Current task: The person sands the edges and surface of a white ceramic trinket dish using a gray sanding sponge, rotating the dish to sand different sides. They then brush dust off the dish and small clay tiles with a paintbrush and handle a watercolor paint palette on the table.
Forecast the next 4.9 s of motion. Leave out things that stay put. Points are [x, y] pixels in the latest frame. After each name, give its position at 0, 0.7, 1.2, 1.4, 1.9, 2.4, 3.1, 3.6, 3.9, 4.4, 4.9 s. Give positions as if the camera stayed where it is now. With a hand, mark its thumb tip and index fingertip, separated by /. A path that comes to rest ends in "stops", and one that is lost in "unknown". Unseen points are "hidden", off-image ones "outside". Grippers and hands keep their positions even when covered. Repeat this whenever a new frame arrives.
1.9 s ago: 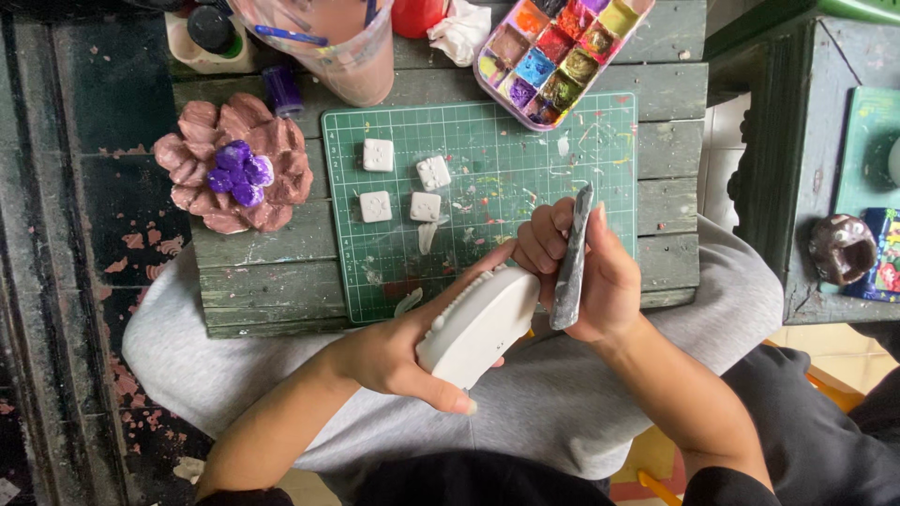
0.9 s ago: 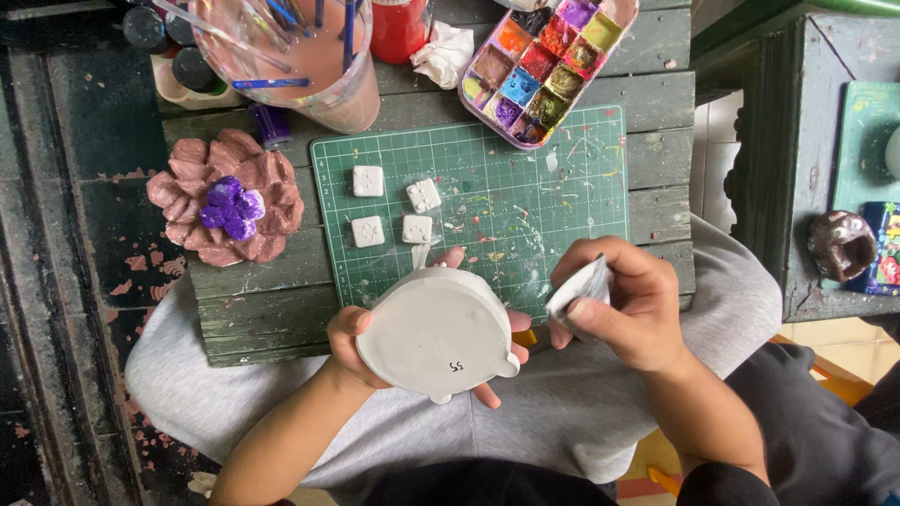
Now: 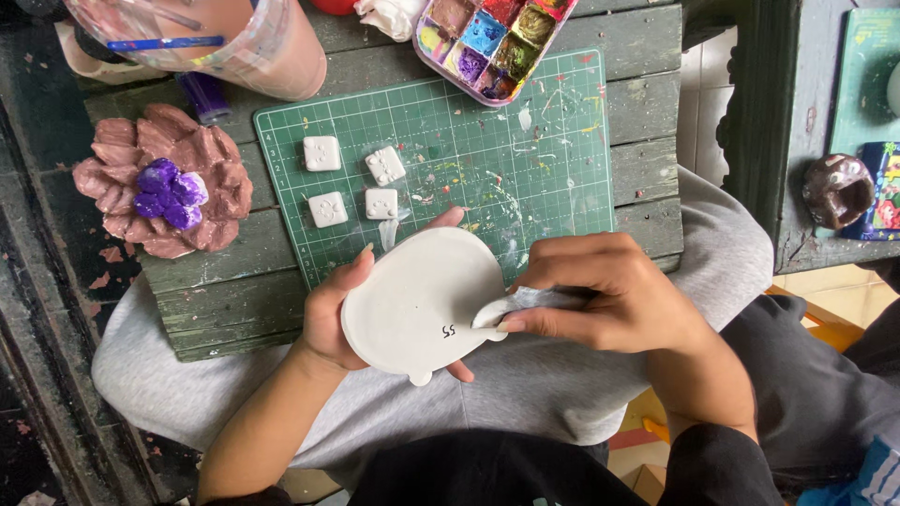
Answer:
white ceramic trinket dish: [422, 302] [422, 288] [423, 288] [426, 291] [420, 276] [399, 264] [409, 282] [412, 283] [414, 289] [412, 319] [415, 278]
folded gray sandpaper: [527, 304] [524, 281] [516, 287] [513, 301] [539, 265] [561, 230] [540, 294] [541, 265] [528, 302] [558, 271] [531, 299]
left hand: [357, 254]/[457, 219] [367, 236]/[462, 217] [370, 229]/[461, 221] [376, 229]/[467, 230] [356, 218]/[449, 214] [317, 242]/[401, 191] [356, 224]/[437, 213] [360, 226]/[436, 222] [362, 232]/[440, 216] [357, 257]/[459, 242] [347, 278]/[414, 202]
right hand: [516, 330]/[519, 303] [511, 303]/[518, 274] [504, 311]/[510, 285] [505, 322]/[511, 294] [523, 288]/[541, 253] [542, 240]/[564, 237] [521, 311]/[520, 288] [518, 293]/[520, 274] [516, 320]/[512, 298] [541, 290]/[547, 262] [519, 315]/[517, 288]

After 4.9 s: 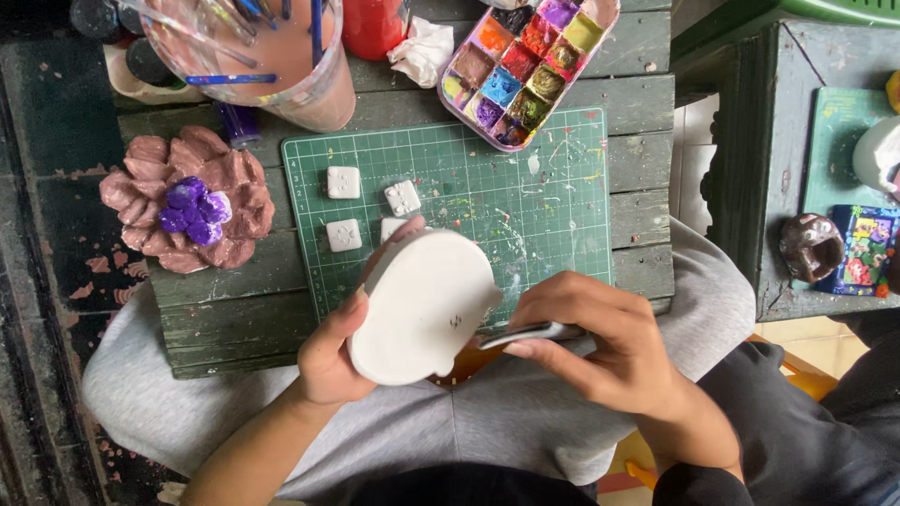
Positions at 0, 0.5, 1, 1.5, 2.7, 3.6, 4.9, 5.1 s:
white ceramic trinket dish: [420, 306] [413, 285] [414, 288] [415, 290] [416, 277] [417, 276] [408, 269] [407, 269]
folded gray sandpaper: [532, 333] [512, 301] [487, 302] [519, 289] [546, 281] [511, 282] [513, 275] [512, 273]
left hand: [357, 303]/[422, 233] [351, 298]/[389, 207] [357, 310]/[391, 213] [351, 305]/[393, 211] [362, 291]/[393, 196] [354, 285]/[397, 199] [343, 260]/[397, 198] [343, 258]/[399, 197]
right hand: [519, 349]/[518, 322] [512, 305]/[496, 282] [498, 307]/[478, 289] [503, 310]/[502, 252] [571, 293]/[532, 239] [490, 308]/[485, 284] [513, 298]/[489, 277] [513, 297]/[487, 278]

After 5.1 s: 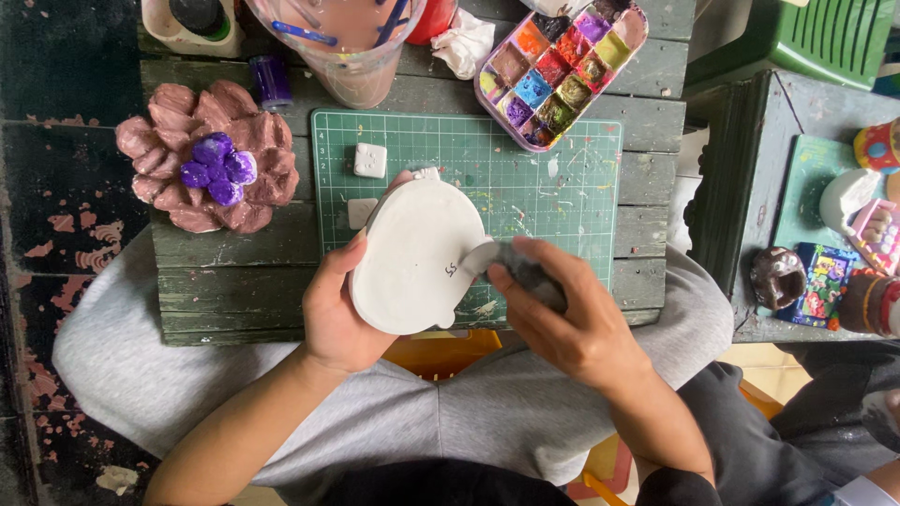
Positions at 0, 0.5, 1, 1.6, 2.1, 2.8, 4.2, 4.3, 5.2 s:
white ceramic trinket dish: [416, 256] [418, 255] [417, 255] [419, 256] [418, 255] [418, 255] [415, 256] [417, 265] [419, 306]
folded gray sandpaper: [517, 271] [513, 274] [512, 274] [506, 281] [514, 264] [498, 275] [500, 280] [516, 280] [472, 390]
left hand: [357, 237]/[413, 185] [357, 236]/[409, 186] [358, 237]/[412, 184] [359, 235]/[411, 185] [362, 236]/[413, 186] [362, 235]/[413, 185] [356, 235]/[408, 185] [351, 245]/[410, 192] [336, 294]/[409, 239]
right hand: [513, 295]/[495, 273] [512, 301]/[492, 275] [515, 301]/[492, 274] [508, 310]/[485, 279] [514, 300]/[489, 264] [504, 306]/[479, 276] [505, 315]/[482, 285] [517, 312]/[499, 286] [486, 390]/[463, 396]

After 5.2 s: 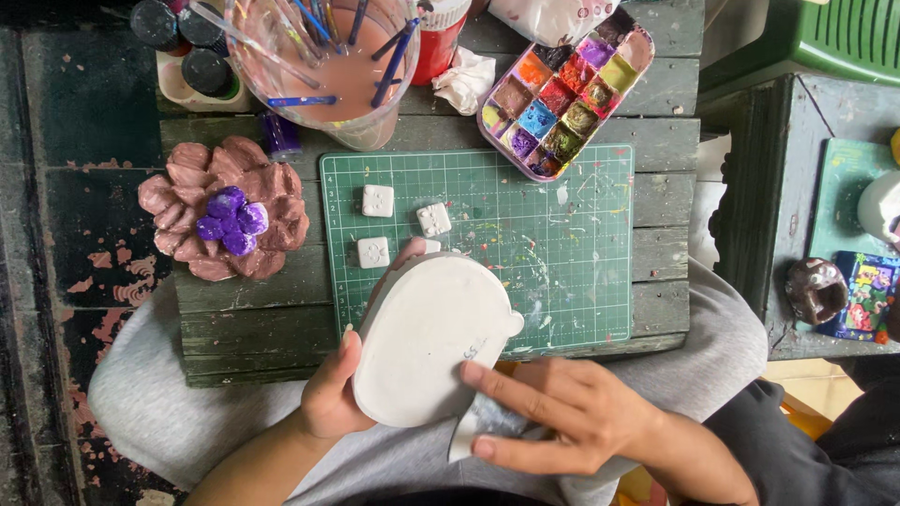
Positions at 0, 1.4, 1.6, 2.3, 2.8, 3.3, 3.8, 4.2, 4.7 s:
white ceramic trinket dish: [433, 339] [420, 325] [422, 321] [425, 315] [433, 310] [451, 312] [457, 334] [461, 350] [450, 317]
folded gray sandpaper: [489, 424] [592, 315] [587, 334] [610, 339] [604, 300] [592, 287] [584, 244] [557, 229] [557, 229]
left hand: [349, 333]/[421, 269] [344, 317]/[414, 239] [352, 311]/[414, 241] [369, 317]/[416, 232] [426, 362]/[414, 222] [469, 351]/[437, 355] [476, 392]/[449, 386] [471, 406]/[436, 459] [474, 385]/[487, 368]
right hand: [504, 422]/[479, 433] [633, 325]/[541, 262] [602, 380]/[549, 279] [630, 349]/[560, 265] [629, 317]/[568, 236] [579, 309]/[601, 209] [550, 263]/[611, 175] [543, 330]/[525, 286] [555, 277]/[576, 242]

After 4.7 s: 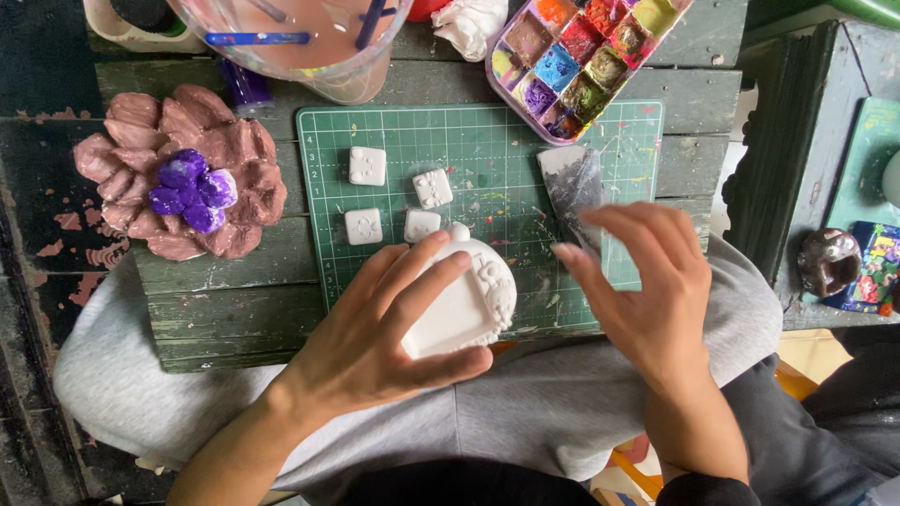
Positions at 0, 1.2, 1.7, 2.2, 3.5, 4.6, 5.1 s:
white ceramic trinket dish: [450, 295] [464, 330] [468, 350] [485, 339] [499, 297] [501, 280] [501, 280]
left hand: [474, 363]/[492, 358] [466, 373]/[435, 393] [472, 410]/[403, 413] [431, 322]/[480, 275] [421, 278]/[421, 242] [411, 228]/[406, 194] [415, 230]/[412, 194]
right hand: [564, 249]/[590, 212] [522, 315]/[532, 245] [491, 428]/[508, 269] [491, 404]/[572, 313] [534, 291]/[523, 257] outside outside

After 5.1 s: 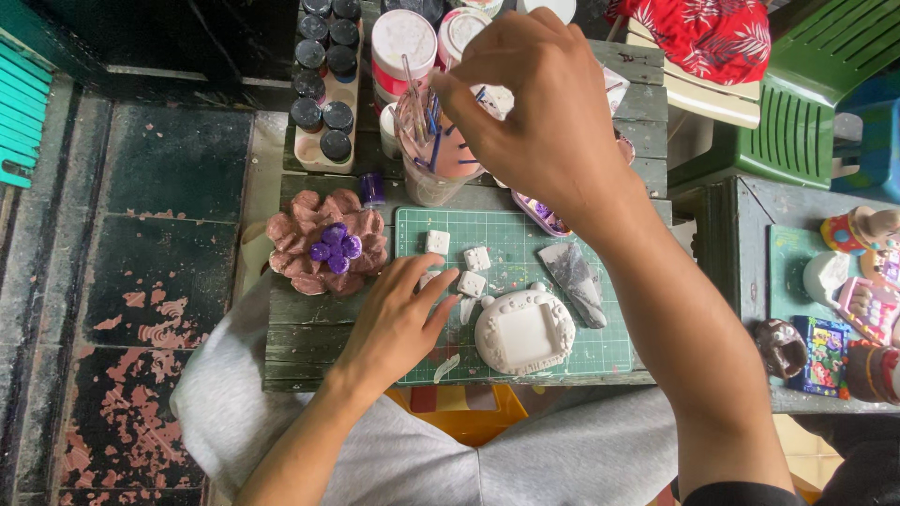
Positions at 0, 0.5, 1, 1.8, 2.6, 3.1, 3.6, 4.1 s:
blue-handled paintbrush: hidden hidden [528, 115] [548, 144] [557, 126] [577, 139] [568, 163] [581, 257]
crumpled white tissue: [504, 164] [504, 164] [504, 164] [498, 157] [493, 244] [468, 253] [457, 248] [461, 253]
left hand: [451, 302]/[452, 273] [443, 305]/[444, 273] [451, 289]/[455, 262] [475, 208]/[477, 181] [473, 263]/[464, 255] [438, 262]/[425, 235] [423, 255]/[406, 226] [423, 263]/[434, 234]
right hand: [459, 91]/[461, 88] [436, 113]/[443, 125] [608, 95]/[613, 91] [630, 160]/[617, 177] [651, 150]/[649, 154] [663, 162]/[664, 159] [678, 191]/[676, 187] [667, 249]/[659, 252]

